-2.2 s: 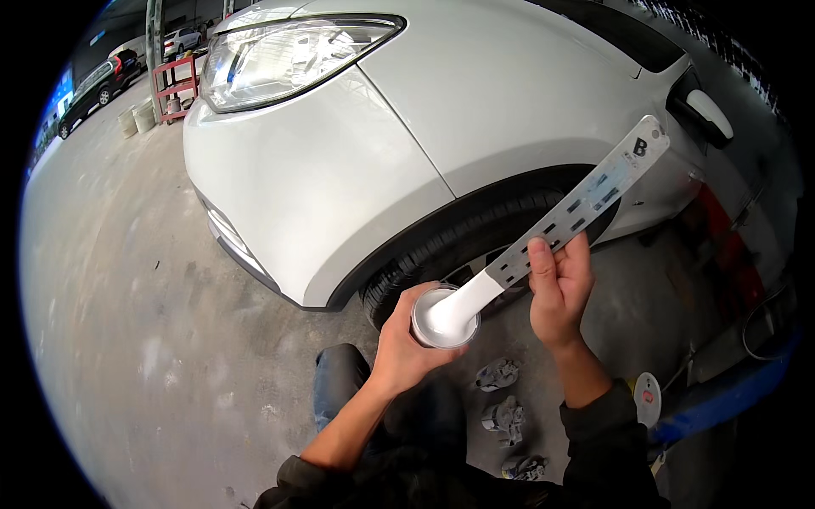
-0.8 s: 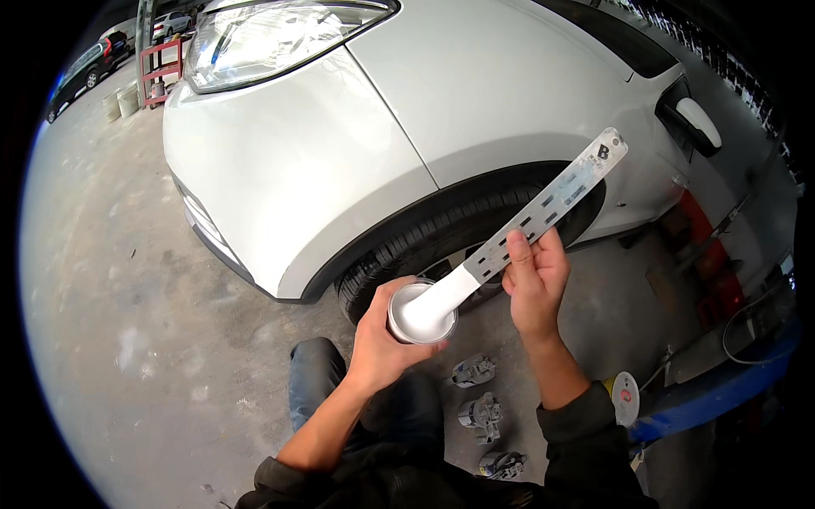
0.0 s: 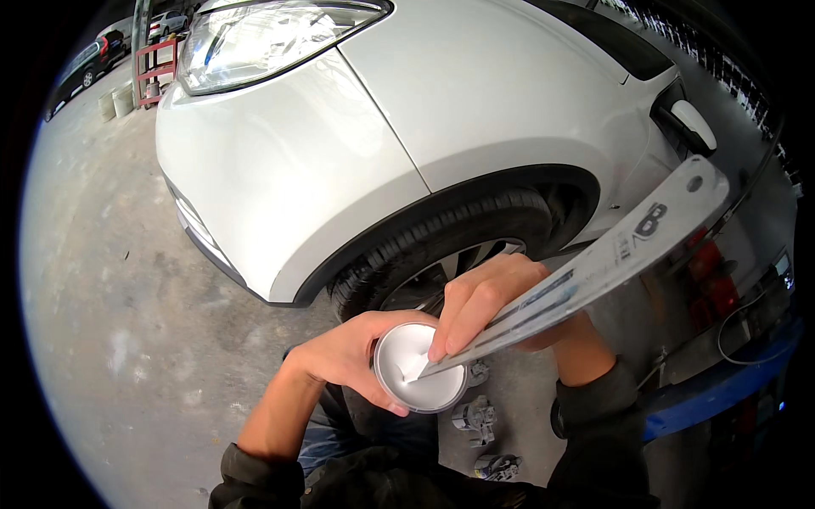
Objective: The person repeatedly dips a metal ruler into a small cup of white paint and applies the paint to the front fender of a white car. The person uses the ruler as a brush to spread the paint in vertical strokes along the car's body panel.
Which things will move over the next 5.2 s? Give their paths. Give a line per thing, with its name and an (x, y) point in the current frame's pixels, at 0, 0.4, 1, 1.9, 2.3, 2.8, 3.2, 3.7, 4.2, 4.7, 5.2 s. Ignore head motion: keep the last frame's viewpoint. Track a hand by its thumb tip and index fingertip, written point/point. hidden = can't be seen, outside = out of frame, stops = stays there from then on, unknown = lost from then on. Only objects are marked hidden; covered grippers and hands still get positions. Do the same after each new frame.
small cup of white paint: (420, 368) (417, 408) (394, 325) (418, 265) (416, 250) (412, 236) (423, 232) (412, 237) (408, 234) (409, 231) (412, 228)
metal ruler marked B: (579, 282) (464, 233) (472, 202) (530, 159) (483, 161) (509, 132) (486, 144) (500, 126) (504, 123) (461, 140) (495, 136)
left hand: (402, 417)/(444, 342) (370, 450)/(460, 388) (403, 366)/(404, 290) (438, 299)/(420, 235) (436, 282)/(417, 222) (431, 266)/(415, 209) (446, 258)/(425, 206) (431, 262)/(411, 212) (427, 262)/(407, 211) (437, 256)/(409, 205) (433, 251)/(405, 202)
right hand: (463, 369)/(458, 353) (417, 360)/(401, 353) (443, 270)/(446, 269) (502, 179)/(507, 189) (459, 193)/(472, 205) (491, 150)/(493, 163) (470, 172)/(472, 181) (511, 111)/(504, 128) (513, 110)/(505, 128) (444, 170)/(459, 185) (483, 146)/(491, 166)

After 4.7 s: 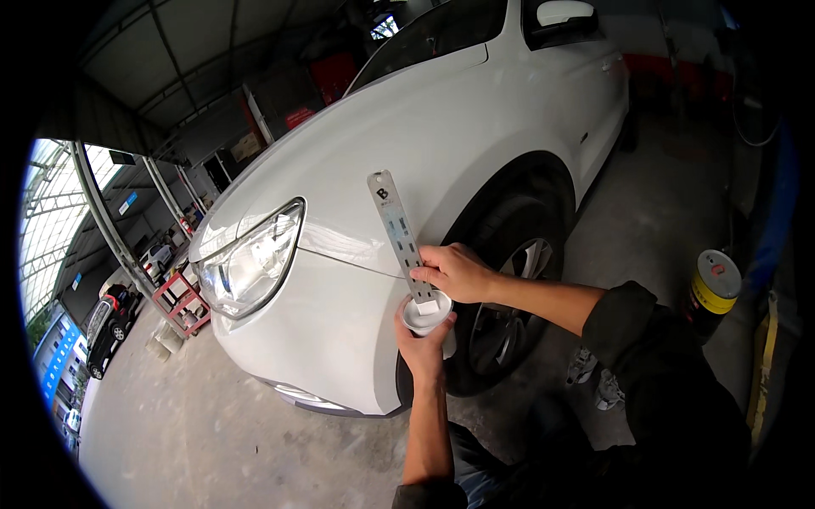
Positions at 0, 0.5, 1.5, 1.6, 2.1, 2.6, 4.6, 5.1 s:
small cup of white paint: (427, 314) (428, 311) (430, 313) (425, 315) (427, 313) (427, 314) (464, 415) (501, 406)
metal ruler marked B: (404, 242) (421, 219) (420, 208) (414, 214) (412, 222) (411, 222) (377, 384) (415, 390)
paint can with gray pouring lid: hidden hidden hidden hidden hidden hidden (654, 424) (666, 377)
left hand: (453, 316)/(415, 298) (451, 314)/(413, 298) (456, 313)/(417, 304) (453, 314)/(411, 305) (454, 311)/(413, 301) (454, 313)/(414, 302) (481, 437)/(435, 393) (524, 425)/(493, 389)
right hand: (408, 269)/(427, 267) (419, 232)/(437, 236) (420, 184)/(427, 202) (413, 183)/(420, 202) (414, 180)/(415, 196) (412, 179)/(413, 195) (644, 437)/(643, 439) (674, 352)/(676, 361)

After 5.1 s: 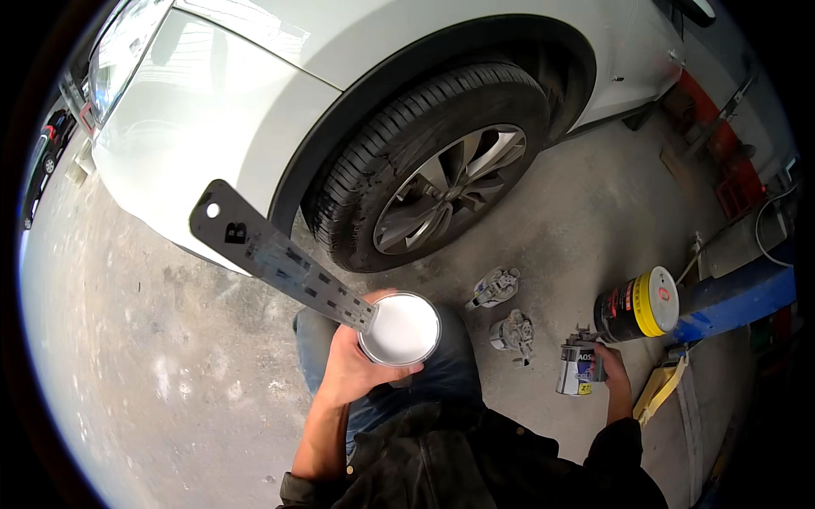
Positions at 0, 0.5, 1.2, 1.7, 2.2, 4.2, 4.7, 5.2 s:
small cup of white paint: (400, 330) (458, 304) (455, 310) (454, 306) (454, 306) (399, 317) (418, 331) (395, 320)
metal ruler marked B: (287, 263) (429, 193) (447, 164) (453, 153) (455, 152) (348, 215) (326, 235) (544, 147)
paint can with gray pouring lid: (579, 364) (636, 250) (603, 261) (603, 255) (605, 254) hidden (534, 403) (534, 403)
left hand: (422, 371)/(397, 299) (476, 343)/(454, 275) (473, 349)/(451, 276) (470, 345)/(447, 272) (471, 346)/(448, 273) (418, 360)/(395, 275) (431, 375)/(420, 299) (419, 360)/(391, 286)
right hand: (596, 342)/(593, 351) (687, 286)/(714, 248) (667, 290)/(685, 238) (678, 269)/(689, 227) (685, 266)/(689, 224) unknown

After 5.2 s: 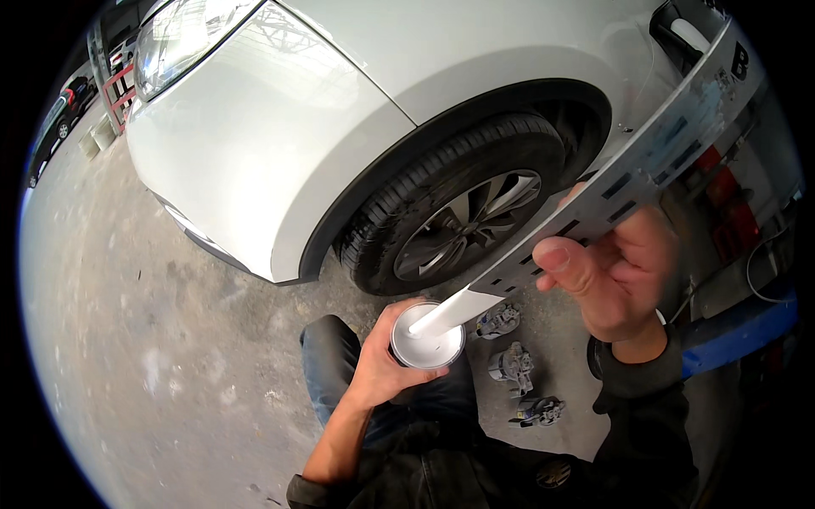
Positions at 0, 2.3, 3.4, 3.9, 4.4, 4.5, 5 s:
small cup of white paint: (427, 336) (363, 296) hidden hidden (423, 308) (418, 313) (451, 307)
metal ruler marked B: (599, 204) hidden hidden hidden (466, 195) (482, 196) (517, 229)
left hand: (445, 373)/(425, 305) (419, 333)/(367, 276) unknown

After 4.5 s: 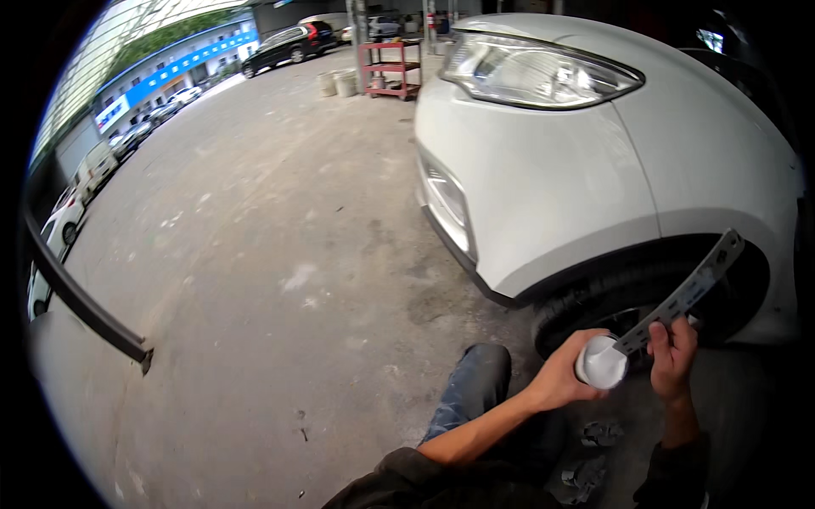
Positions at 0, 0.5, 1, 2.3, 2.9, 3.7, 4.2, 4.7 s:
small cup of white paint: (601, 363) (623, 369) (623, 388) (618, 370) (615, 374) (613, 373) (615, 374) (621, 372)
metal ruler marked B: (681, 299) (691, 326) (702, 281) (723, 328) (717, 326) (705, 316) (704, 316) (697, 344)
left hand: (605, 397)/(605, 337) (618, 403)/(632, 345) (600, 418)/(637, 370) (617, 400)/(629, 345) (609, 405)/(623, 351) (609, 404)/(625, 350) stops
right hand: (689, 307)/(689, 302) (675, 340)/(677, 340) (668, 349)/(668, 340) (690, 339)/(687, 345) (697, 334)/(687, 340) (672, 339)/(675, 340) (669, 341)/(667, 346) (661, 357)/(666, 350)

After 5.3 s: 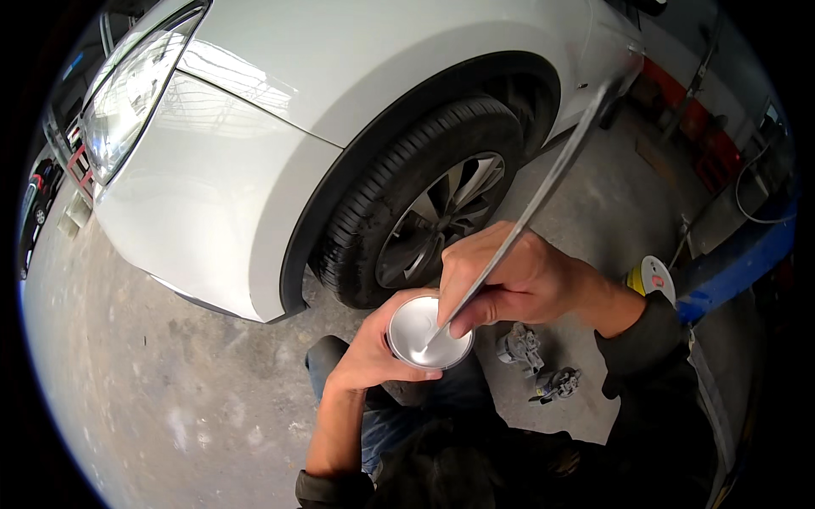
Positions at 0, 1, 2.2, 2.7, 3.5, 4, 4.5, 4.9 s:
small cup of white paint: (430, 333) (436, 298) (421, 290) (420, 283) (422, 308) (414, 302) (385, 237) (349, 211)
metal ruler marked B: (525, 219) (493, 195) (476, 185) (467, 187) (487, 158) (465, 163) (422, 105) (395, 56)
left hand: (442, 379)/(439, 298) (457, 334)/(423, 267) (444, 325)/(406, 259) (447, 318)/(408, 254) (436, 354)/(427, 272) (434, 342)/(415, 268) (417, 268)/(373, 203) (386, 232)/(345, 177)
right hand: (452, 342)/(450, 318) (452, 247)/(463, 244) (436, 236)/(452, 238) (443, 221)/(452, 224) (430, 272)/(424, 259) (429, 238)/(437, 234) (402, 142)/(407, 149) (376, 75)/(388, 94)

